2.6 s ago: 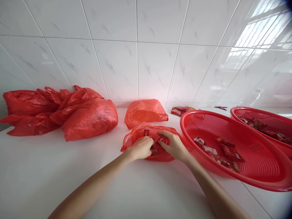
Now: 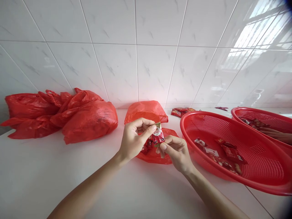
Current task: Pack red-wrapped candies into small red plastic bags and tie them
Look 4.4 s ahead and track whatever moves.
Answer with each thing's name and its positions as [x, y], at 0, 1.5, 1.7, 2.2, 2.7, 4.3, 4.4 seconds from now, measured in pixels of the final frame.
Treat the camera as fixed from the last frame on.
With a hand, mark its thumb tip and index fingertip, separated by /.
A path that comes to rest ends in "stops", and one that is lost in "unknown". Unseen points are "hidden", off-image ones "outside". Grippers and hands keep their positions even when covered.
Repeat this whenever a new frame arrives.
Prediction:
red and white wrapped candy: [158, 134] [156, 135] [156, 134] [155, 135] [154, 135] [152, 144] [153, 145]
left hand: [157, 127]/[155, 127] [156, 128]/[156, 128] [156, 127]/[156, 128] [155, 128]/[156, 129] [153, 128]/[154, 128] [152, 136]/[155, 134] [150, 139]/[154, 136]
right hand: [161, 146]/[163, 150] [159, 145]/[159, 150] [159, 143]/[159, 149] [169, 134]/[166, 135] [165, 148]/[162, 141] [165, 151]/[161, 140] [164, 151]/[161, 140]

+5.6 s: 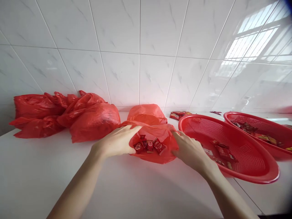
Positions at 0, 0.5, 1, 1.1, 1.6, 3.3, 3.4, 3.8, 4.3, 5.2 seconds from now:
red plastic bag of candies: [151, 144] [150, 137] [148, 135] [148, 134] [143, 152] [155, 127] [154, 127] [148, 123] [148, 132] [144, 136]
left hand: [135, 148]/[145, 128] [133, 137]/[140, 122] [125, 125]/[129, 119] [122, 115]/[125, 111] [125, 93]/[125, 91] [137, 115]/[135, 102] unknown
right hand: [177, 148]/[169, 127] [173, 137]/[168, 120] [171, 127]/[168, 119] [175, 117]/[173, 112] [177, 95]/[178, 91] [174, 98]/[170, 104] [175, 98]/[170, 104] [168, 101]/[167, 109] [151, 110]/[153, 116] [150, 124]/[141, 118]

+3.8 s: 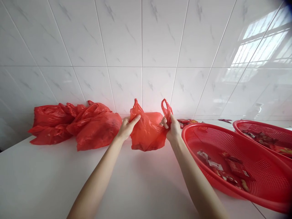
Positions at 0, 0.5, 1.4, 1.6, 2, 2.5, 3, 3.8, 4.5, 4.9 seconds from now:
red plastic bag of candies: [148, 133] [148, 143] [144, 147] [144, 147] [145, 146] [145, 146] [142, 138] [145, 144] [147, 152] [148, 154]
left hand: [140, 116]/[140, 123] [148, 124]/[149, 125] [145, 132]/[140, 137] [145, 130]/[144, 137] [142, 131]/[145, 133] [143, 126]/[145, 133] [136, 126]/[139, 124] [151, 133]/[155, 125] [144, 116]/[147, 120] [140, 114]/[143, 117]
right hand: [168, 111]/[168, 118] [151, 120]/[153, 126] [150, 134]/[141, 128] [152, 134]/[146, 134] [152, 134]/[147, 127] [147, 129]/[145, 129] [159, 131]/[157, 134] [154, 122]/[156, 123] [143, 139]/[151, 141] [139, 140]/[146, 142]

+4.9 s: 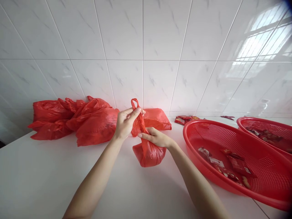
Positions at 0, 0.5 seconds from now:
right hand: [139, 136]/[147, 139] [138, 141]/[140, 141]

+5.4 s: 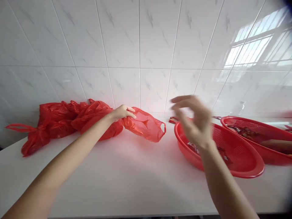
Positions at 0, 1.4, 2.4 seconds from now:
empty red plastic bag: [144, 125] [146, 140] [147, 151]
left hand: [137, 117]/[136, 112] [135, 137]/[138, 132] [129, 157]/[135, 145]
right hand: [163, 116]/[159, 116] [162, 139]/[159, 136] [167, 153]/[159, 147]

